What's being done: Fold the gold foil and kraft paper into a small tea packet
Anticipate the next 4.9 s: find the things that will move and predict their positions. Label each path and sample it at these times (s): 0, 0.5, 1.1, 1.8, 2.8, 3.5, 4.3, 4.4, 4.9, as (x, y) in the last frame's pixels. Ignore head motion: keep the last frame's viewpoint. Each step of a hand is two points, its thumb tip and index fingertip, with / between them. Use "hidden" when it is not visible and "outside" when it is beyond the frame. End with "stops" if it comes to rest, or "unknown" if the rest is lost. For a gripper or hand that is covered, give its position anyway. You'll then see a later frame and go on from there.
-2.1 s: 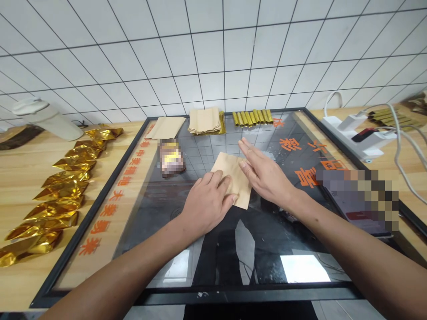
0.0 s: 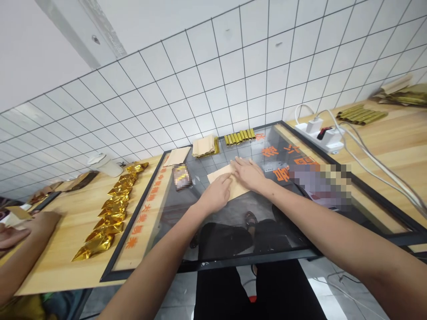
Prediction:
left hand: (227, 189)/(234, 182) (232, 179)/(235, 175) (234, 180)/(236, 175) (229, 184)/(228, 174) (217, 184)/(223, 177) (215, 188)/(224, 183) (217, 185)/(225, 183) (215, 185)/(221, 187) (223, 184)/(227, 183)
right hand: (235, 172)/(231, 163) (237, 170)/(232, 163) (237, 173)/(226, 164) (221, 180)/(218, 170) (233, 174)/(233, 169) (230, 177)/(227, 172) (232, 176)/(229, 171) stops

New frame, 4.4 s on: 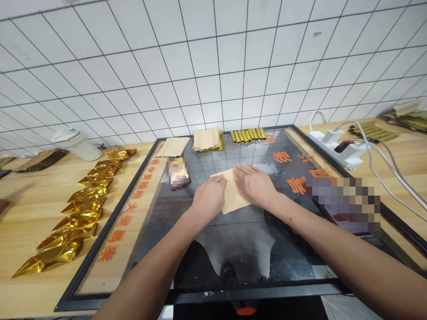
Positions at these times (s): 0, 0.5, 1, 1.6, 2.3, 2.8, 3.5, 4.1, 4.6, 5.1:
left hand: (219, 188)/(225, 189) (228, 187)/(231, 186) (229, 187)/(234, 181) (229, 187)/(233, 182) (222, 189)/(224, 193) (232, 187)/(230, 176) (233, 189)/(228, 182) (233, 190)/(229, 178) (232, 194)/(238, 184) (237, 194)/(236, 187)
right hand: (238, 178)/(233, 172) (239, 177)/(235, 173) (235, 185)/(227, 175) (237, 181)/(230, 172) (244, 179)/(235, 174) (243, 180)/(236, 173) (243, 176)/(241, 172) (235, 191)/(226, 177) (246, 174)/(243, 164) (246, 170)/(238, 161)

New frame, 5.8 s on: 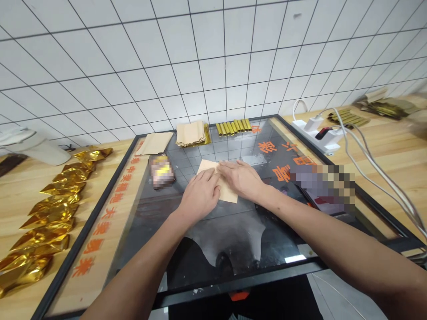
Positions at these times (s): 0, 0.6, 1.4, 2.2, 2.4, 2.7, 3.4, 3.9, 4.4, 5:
square kraft paper sheet: (219, 181) (218, 182) (221, 181) (218, 184) (221, 184) (223, 185) (224, 184) (223, 185) (219, 194) (226, 203)
left hand: (215, 186)/(220, 180) (221, 187)/(218, 184) (224, 187)/(218, 184) (225, 188)/(218, 186) (222, 187)/(219, 184) (226, 191)/(220, 186) (227, 190)/(220, 185) (228, 191)/(221, 184) (209, 168)/(195, 148) (223, 181)/(214, 185)
right hand: (227, 175)/(218, 171) (226, 177)/(218, 173) (225, 172)/(221, 170) (223, 174)/(220, 166) (228, 169)/(225, 164) (229, 169)/(226, 161) (233, 168)/(234, 160) (231, 173)/(237, 170) (225, 177)/(222, 161) (219, 184)/(222, 174)

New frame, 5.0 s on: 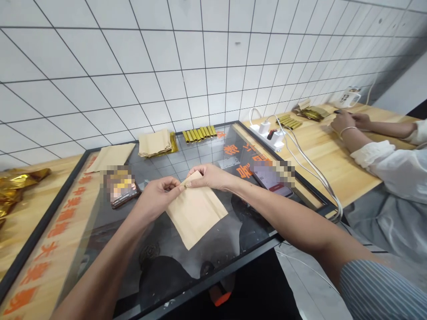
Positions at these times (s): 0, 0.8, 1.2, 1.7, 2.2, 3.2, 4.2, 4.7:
square kraft paper sheet: (194, 209) (193, 197) (193, 197) (187, 194) (188, 190) (185, 192) (186, 187) (185, 183)
left hand: (189, 188)/(181, 193) (183, 181)/(178, 186) (180, 180)/(173, 188) (173, 178)/(170, 184) (180, 182)/(182, 180) (176, 180)/(179, 182) (178, 185)/(183, 184) (177, 182)/(176, 187)
right hand: (184, 191)/(188, 181) (185, 176)/(193, 170) (186, 178)/(194, 175) (186, 177)/(188, 176) (187, 182)/(187, 178) (187, 176)/(188, 178) (190, 178)/(189, 179) (191, 173)/(194, 176)

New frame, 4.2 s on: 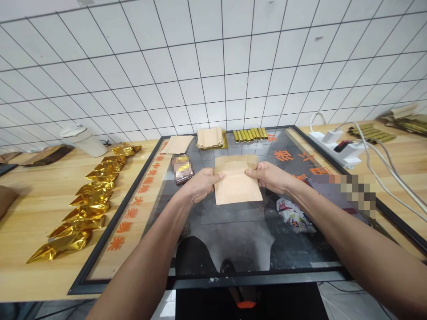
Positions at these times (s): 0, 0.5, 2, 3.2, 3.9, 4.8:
square kraft paper sheet: (237, 180) (236, 177) (235, 163) (234, 156) (237, 165) (237, 173)
right hand: (243, 173)/(239, 174) (244, 169)/(244, 173) (238, 181)/(239, 178) (240, 172)/(245, 173) (241, 176)/(242, 174) (239, 178)/(238, 174)

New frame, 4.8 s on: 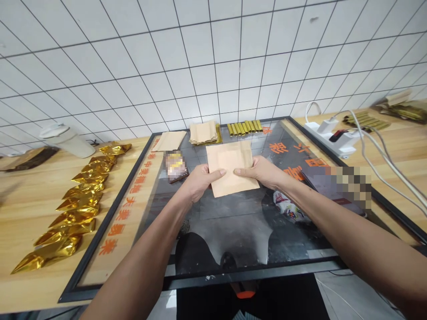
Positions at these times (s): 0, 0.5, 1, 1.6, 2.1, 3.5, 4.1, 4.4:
square kraft paper sheet: (232, 168) (230, 168) (235, 172) (229, 175) (234, 183) (233, 184) (234, 193) (234, 192)
right hand: (234, 173)/(233, 169) (237, 169)/(238, 172) (238, 167)/(234, 165) (240, 164)/(243, 168) (235, 173)/(232, 169) (240, 166)/(239, 165) (234, 168)/(236, 171) (236, 166)/(241, 169)

